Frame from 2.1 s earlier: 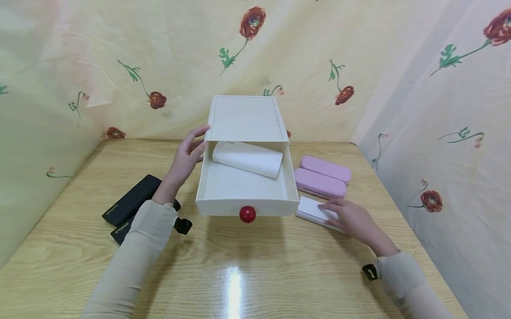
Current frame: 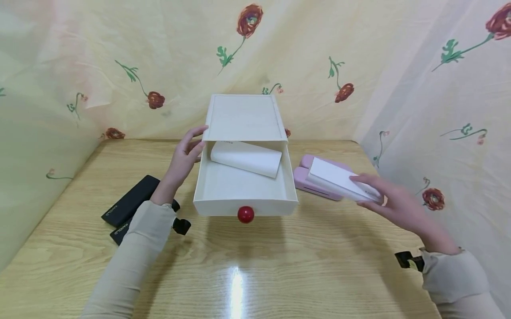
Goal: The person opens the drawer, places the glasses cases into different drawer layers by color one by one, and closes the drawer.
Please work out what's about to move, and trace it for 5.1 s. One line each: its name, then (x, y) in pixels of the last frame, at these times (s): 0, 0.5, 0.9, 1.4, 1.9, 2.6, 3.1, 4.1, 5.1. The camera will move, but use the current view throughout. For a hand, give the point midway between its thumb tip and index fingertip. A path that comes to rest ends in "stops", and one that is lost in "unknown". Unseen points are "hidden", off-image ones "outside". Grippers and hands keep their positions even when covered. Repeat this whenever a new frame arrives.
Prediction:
white glasses case: (343, 182) (347, 170) (330, 162) (288, 157) (257, 161) (245, 173) (241, 178) stops
right hand: (364, 193) (370, 183) (352, 175) (312, 167) (282, 171) (268, 181) (264, 184) stops

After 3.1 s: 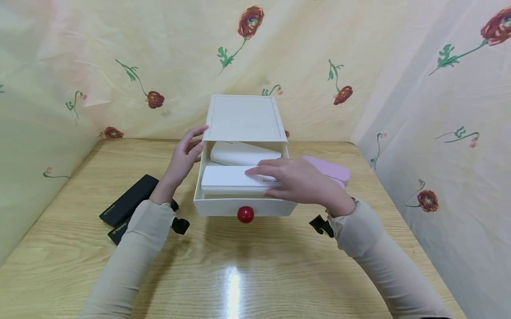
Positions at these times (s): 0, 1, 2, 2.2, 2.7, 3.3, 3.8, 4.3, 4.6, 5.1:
right hand: (264, 185) (262, 188) (264, 189) (265, 189) (262, 186) (266, 180) (270, 192) (268, 213) (269, 218) (262, 224)

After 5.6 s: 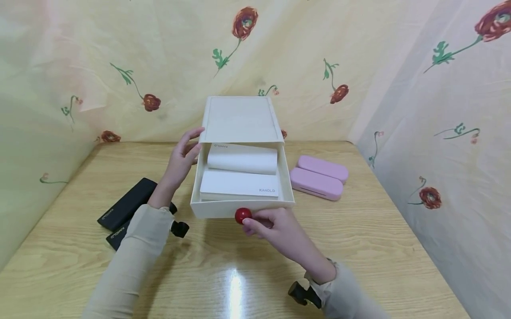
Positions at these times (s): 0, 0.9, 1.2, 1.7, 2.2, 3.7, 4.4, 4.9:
white drawer with red knob: (243, 195) (242, 190) (242, 183) (241, 175) (241, 165) (241, 155) stops
right hand: (251, 224) (249, 212) (249, 205) (248, 192) (249, 181) (247, 161) (248, 159) (253, 166)

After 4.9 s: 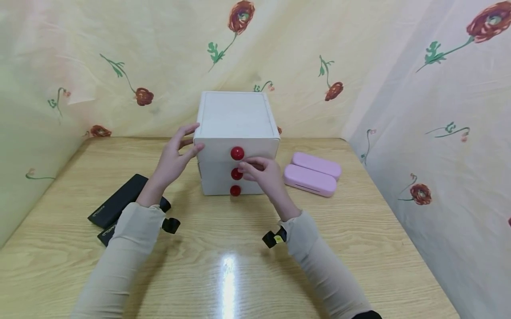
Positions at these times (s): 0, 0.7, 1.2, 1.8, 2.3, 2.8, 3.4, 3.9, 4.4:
white drawer with red knob: (236, 171) (236, 171) (236, 171) (237, 173) (237, 176) (237, 179) (236, 180) (236, 183) (236, 186)
right hand: (249, 163) (248, 173) (242, 174) (242, 175) (241, 180) (241, 185) (242, 190) (242, 197) (243, 204)

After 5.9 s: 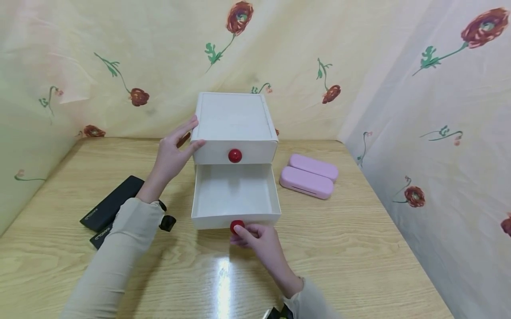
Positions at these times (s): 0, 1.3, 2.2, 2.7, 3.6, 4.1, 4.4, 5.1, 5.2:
right hand: (241, 230) (239, 248) (240, 249) (262, 249) (311, 204) (313, 177) (315, 176) (315, 181) (314, 182)

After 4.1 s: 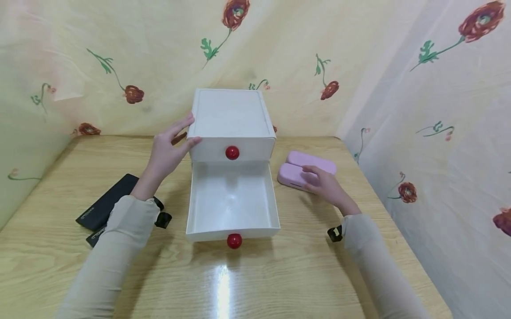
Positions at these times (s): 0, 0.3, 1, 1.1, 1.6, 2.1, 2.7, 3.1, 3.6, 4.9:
pink glasses case: (303, 178) (304, 179) (304, 180) (303, 181) (302, 183) (304, 185) (306, 181) (307, 180) (302, 178) (241, 181)
right hand: (311, 176) (313, 175) (312, 179) (312, 181) (311, 185) (312, 186) (318, 187) (321, 186) (317, 183) (258, 188)

